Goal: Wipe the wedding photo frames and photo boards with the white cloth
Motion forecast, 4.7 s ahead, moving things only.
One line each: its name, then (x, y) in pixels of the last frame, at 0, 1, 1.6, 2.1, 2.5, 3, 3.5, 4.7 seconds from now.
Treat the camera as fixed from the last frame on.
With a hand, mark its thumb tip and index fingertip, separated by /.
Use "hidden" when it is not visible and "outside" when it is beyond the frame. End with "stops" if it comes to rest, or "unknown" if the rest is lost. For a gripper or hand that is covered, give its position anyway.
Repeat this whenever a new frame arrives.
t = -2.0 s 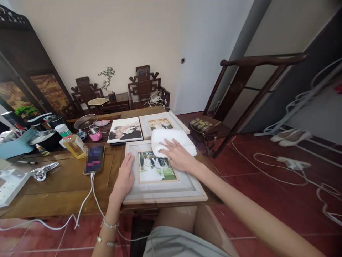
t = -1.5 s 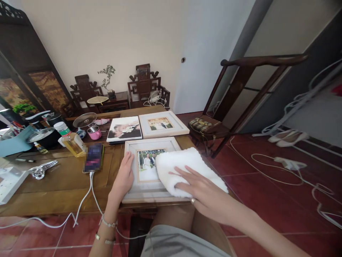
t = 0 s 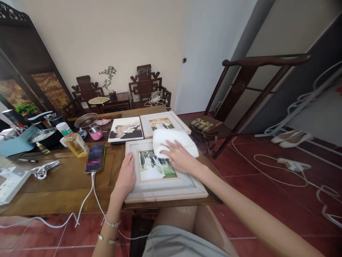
white cloth: (173, 143) (171, 145) (177, 164) (170, 162) (173, 162) (168, 166) (161, 154) (151, 146)
right hand: (174, 159)/(160, 153) (172, 161)/(157, 156) (182, 185)/(160, 178) (177, 183)/(158, 180) (183, 182)/(161, 179) (175, 185)/(153, 184) (166, 169)/(147, 165) (146, 159)/(138, 158)

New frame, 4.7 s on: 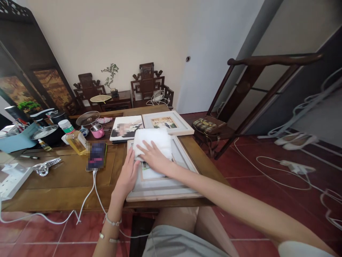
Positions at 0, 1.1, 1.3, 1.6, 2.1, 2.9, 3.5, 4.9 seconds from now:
white cloth: (153, 145) (186, 144) (158, 131) (151, 141) (187, 142) (189, 145) (214, 184) (162, 184)
left hand: (138, 161)/(136, 149) (138, 164)/(141, 156) (138, 164)/(140, 156) (138, 164)/(141, 156) (135, 165)/(141, 156) (133, 168)/(142, 158) (133, 167)/(140, 155) (133, 164)/(140, 155)
right hand: (147, 158)/(140, 157) (194, 154)/(179, 146) (157, 143)/(145, 140) (149, 152)/(138, 151) (192, 153)/(176, 152) (190, 154)/(175, 146) (218, 209)/(187, 198) (146, 206)/(142, 200)

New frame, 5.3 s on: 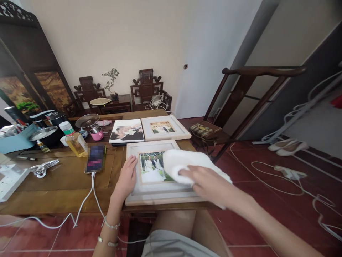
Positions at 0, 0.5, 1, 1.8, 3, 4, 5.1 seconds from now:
white cloth: (192, 168) (173, 152) (178, 172) (177, 187) (166, 150) (161, 150) (189, 175)
right hand: (201, 182)/(183, 180) (176, 168)/(162, 165) (184, 193)/(163, 186) (183, 214)/(160, 209) (166, 165)/(151, 159) (159, 164)/(146, 157) (188, 192)/(176, 195)

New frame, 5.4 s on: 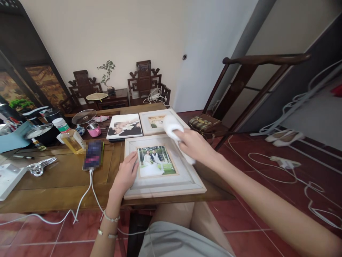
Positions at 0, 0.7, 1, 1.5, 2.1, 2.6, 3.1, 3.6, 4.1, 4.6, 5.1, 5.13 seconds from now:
white cloth: (177, 134) (151, 137) (175, 133) (203, 170) (179, 135) (205, 177) (161, 179) (202, 181) (154, 178) (148, 145) (159, 174) (162, 175)
right hand: (184, 142)/(171, 137) (152, 147)/(143, 150) (178, 142)/(171, 146) (207, 189)/(190, 191) (179, 147)/(167, 142) (205, 197)/(186, 194) (152, 206)/(144, 197) (189, 201)/(177, 195) (143, 203)/(138, 195) (141, 159)/(137, 156) (171, 188)/(160, 198) (172, 183)/(164, 193)

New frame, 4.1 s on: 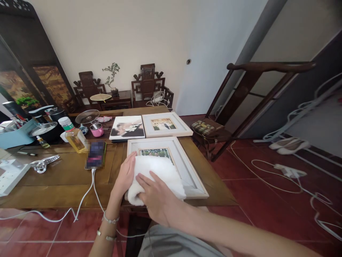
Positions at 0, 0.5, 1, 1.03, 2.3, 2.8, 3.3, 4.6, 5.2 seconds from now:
white cloth: (156, 180) (150, 147) (161, 176) (164, 177) (185, 129) (175, 148) (181, 168) (168, 147) (172, 167)
right hand: (144, 204)/(139, 196) (143, 161)/(139, 157) (173, 190)/(162, 200) (175, 185)/(165, 195) (188, 135)/(179, 134) (175, 164)/(165, 160) (183, 188)/(165, 182) (167, 161)/(154, 156) (181, 185)/(159, 184)

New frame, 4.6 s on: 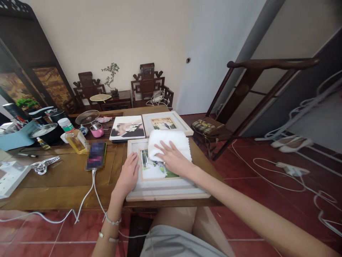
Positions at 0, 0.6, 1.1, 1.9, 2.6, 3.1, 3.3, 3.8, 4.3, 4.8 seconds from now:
white cloth: (169, 146) (172, 167) (166, 169) (155, 145) (188, 175) (181, 141) (157, 137) (162, 139) (194, 151) (213, 191)
left hand: (138, 165)/(140, 156) (138, 165)/(140, 156) (138, 165)/(141, 156) (139, 163)/(135, 148) (142, 165)/(141, 154) stops
right hand: (168, 161)/(155, 156) (182, 185)/(160, 184) (171, 179)/(153, 182) (151, 158)/(142, 156) (195, 198)/(175, 199) (188, 155)/(172, 149) (158, 149)/(145, 146) (167, 148)/(155, 151) (199, 164)/(184, 166) (217, 213)/(191, 213)

